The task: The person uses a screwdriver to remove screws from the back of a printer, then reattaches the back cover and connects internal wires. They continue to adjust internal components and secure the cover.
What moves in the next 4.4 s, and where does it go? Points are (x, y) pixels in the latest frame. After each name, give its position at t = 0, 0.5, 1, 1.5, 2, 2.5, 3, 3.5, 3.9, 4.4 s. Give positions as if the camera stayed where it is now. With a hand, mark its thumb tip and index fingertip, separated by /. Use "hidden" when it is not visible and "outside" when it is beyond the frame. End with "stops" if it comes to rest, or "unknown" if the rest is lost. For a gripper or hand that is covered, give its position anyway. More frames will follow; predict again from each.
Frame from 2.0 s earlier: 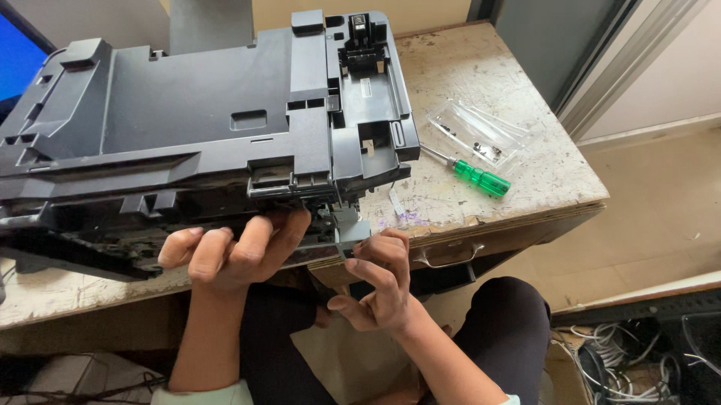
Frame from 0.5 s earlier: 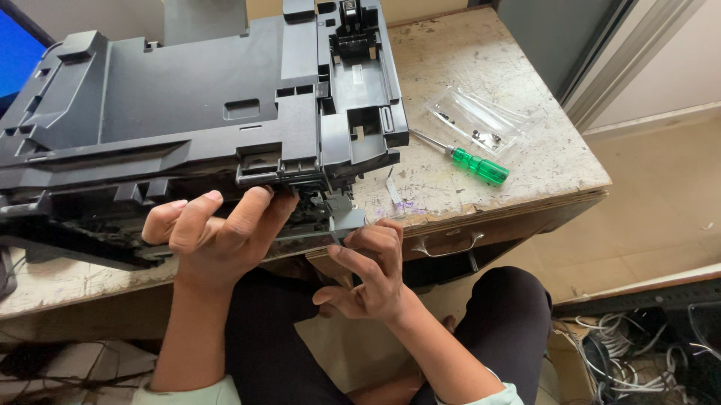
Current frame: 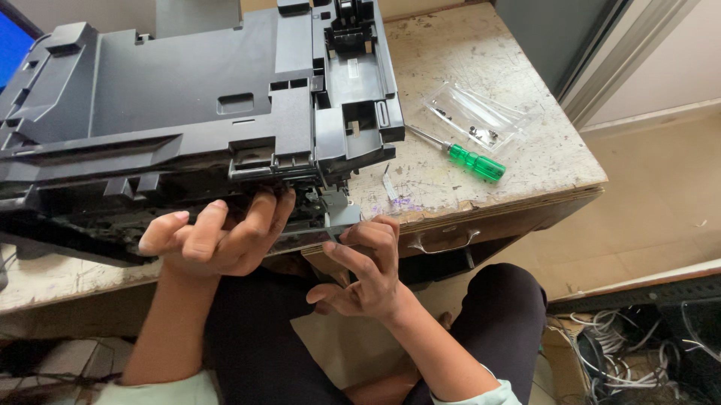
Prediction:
left hand: (286, 201)/(263, 197) (284, 204)/(257, 205) (282, 194)/(268, 189) (297, 207)/(299, 199) (302, 204)/(290, 199) (296, 204)/(294, 197) (289, 207)/(297, 204) (285, 203)/(295, 206) (290, 198)/(307, 208) (259, 210)/(255, 215)
right hand: (304, 303)/(329, 245) (308, 314)/(330, 248) (305, 310)/(331, 246) (313, 309)/(334, 246) (318, 306)/(337, 242) (318, 308)/(335, 242) (322, 313)/(337, 245) (321, 319)/(337, 246) (319, 317)/(335, 246) (315, 286)/(331, 245)

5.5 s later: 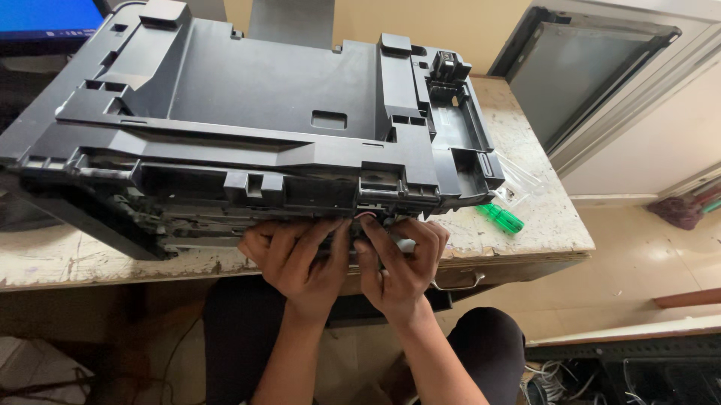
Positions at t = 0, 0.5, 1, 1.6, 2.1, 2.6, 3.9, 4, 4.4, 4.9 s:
black and grey partly disassembled printer: (265, 137) (265, 137) (265, 137) (265, 137) (281, 131) (315, 124) (324, 158) (319, 158) (306, 151) (306, 151)
left hand: (353, 221)/(342, 221) (346, 220)/(338, 223) (347, 224)/(339, 223) (335, 225)/(323, 223) (320, 209)/(250, 205) (302, 202)/(250, 184) (197, 195)/(186, 154) (199, 191)/(185, 160) (252, 280)/(244, 261) (206, 273)/(200, 240)
right hand: (359, 240)/(367, 218) (351, 237)/(359, 215) (368, 243)/(357, 216) (373, 258)/(386, 235) (403, 255)/(419, 243) (400, 263)/(420, 255) (424, 278)/(426, 272) (480, 267)/(476, 262) (461, 302)/(468, 290) (432, 290)/(454, 273)

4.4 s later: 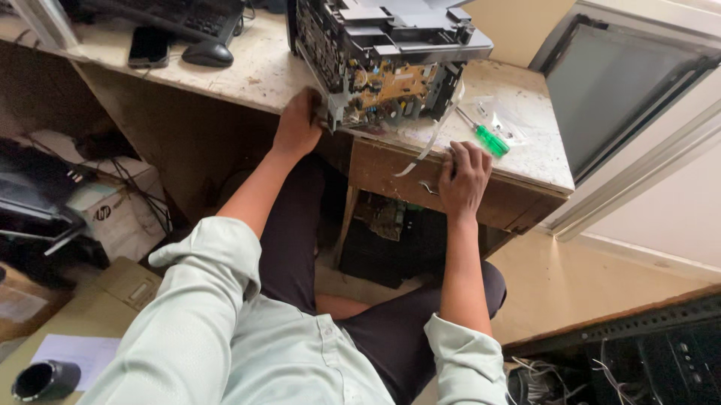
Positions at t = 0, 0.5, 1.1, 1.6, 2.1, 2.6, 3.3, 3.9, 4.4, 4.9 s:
left hand: (316, 112)/(315, 97) (288, 113)/(291, 90) (285, 116)/(290, 90) (280, 120)/(288, 99) (277, 122)/(287, 94) (283, 116)/(285, 95) (326, 113)/(308, 54) (271, 36)/(283, 38) (289, 47)/(289, 53) (292, 45)/(290, 48)
right hand: (445, 158)/(451, 148) (428, 152)/(445, 140) (418, 174)/(447, 148) (441, 151)/(443, 150) (438, 142)/(440, 148) (439, 137)/(443, 144) (343, 89)/(349, 80) (325, 83)/(332, 79) (337, 80)/(342, 76) (329, 85)/(336, 84)

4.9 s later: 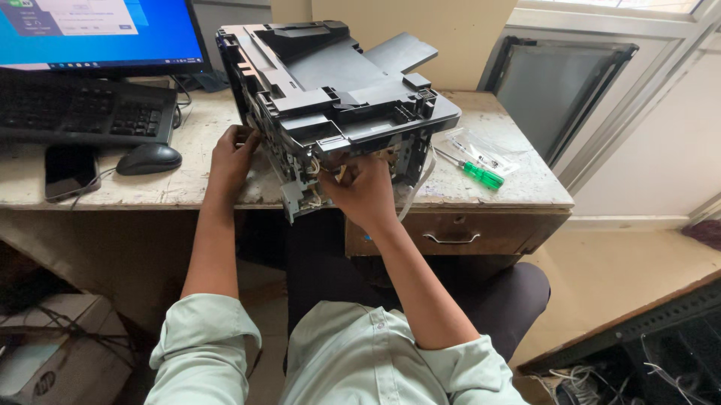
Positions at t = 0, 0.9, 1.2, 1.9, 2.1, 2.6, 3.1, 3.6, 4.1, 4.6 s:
right hand: (323, 175)/(330, 171) (325, 170)/(330, 157) (330, 169)/(334, 161) (325, 170)/(329, 158) (327, 164)/(337, 154) (327, 164)/(342, 152) (325, 162)/(338, 156) (323, 165)/(333, 160) (328, 161)/(345, 178) (327, 158)/(336, 168)

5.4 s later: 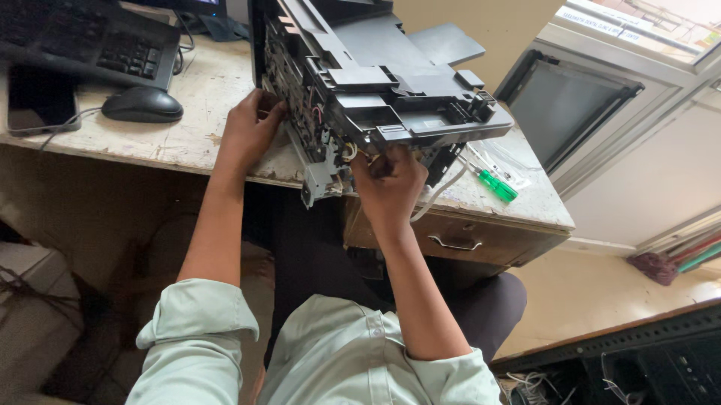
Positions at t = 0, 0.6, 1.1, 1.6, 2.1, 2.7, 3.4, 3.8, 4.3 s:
left hand: (284, 105)/(276, 105) (276, 96)/(268, 103) (357, 158)/(333, 130) (344, 159)/(330, 131) (343, 157)/(327, 132) (342, 175)/(359, 164) (340, 165)/(337, 160) (334, 163)/(329, 163) (335, 161)/(329, 162)
right hand: (362, 153)/(372, 155) (357, 157)/(376, 158) (357, 159)/(373, 154) (355, 158)/(377, 152) (354, 155)/(369, 152) (354, 158)/(379, 153) (360, 160)/(385, 147) (353, 160)/(378, 149) (352, 156)/(372, 154)

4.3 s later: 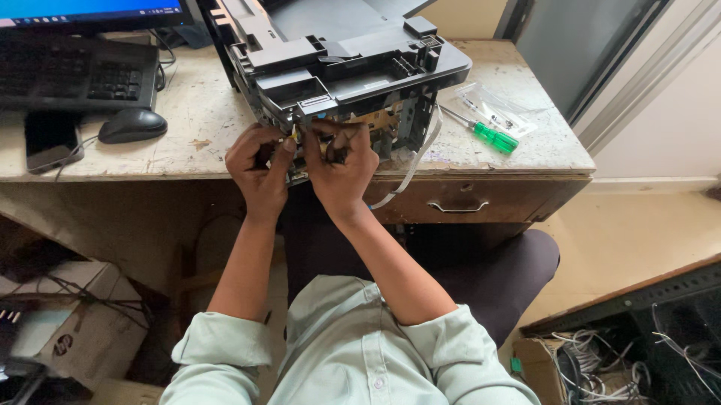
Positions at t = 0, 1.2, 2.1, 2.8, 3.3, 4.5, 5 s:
right hand: (307, 129)/(325, 124) (307, 129)/(325, 122) (302, 131)/(320, 124) (302, 127)/(339, 107) (300, 130)/(340, 105) (306, 127)/(347, 104) (312, 126)/(349, 100)

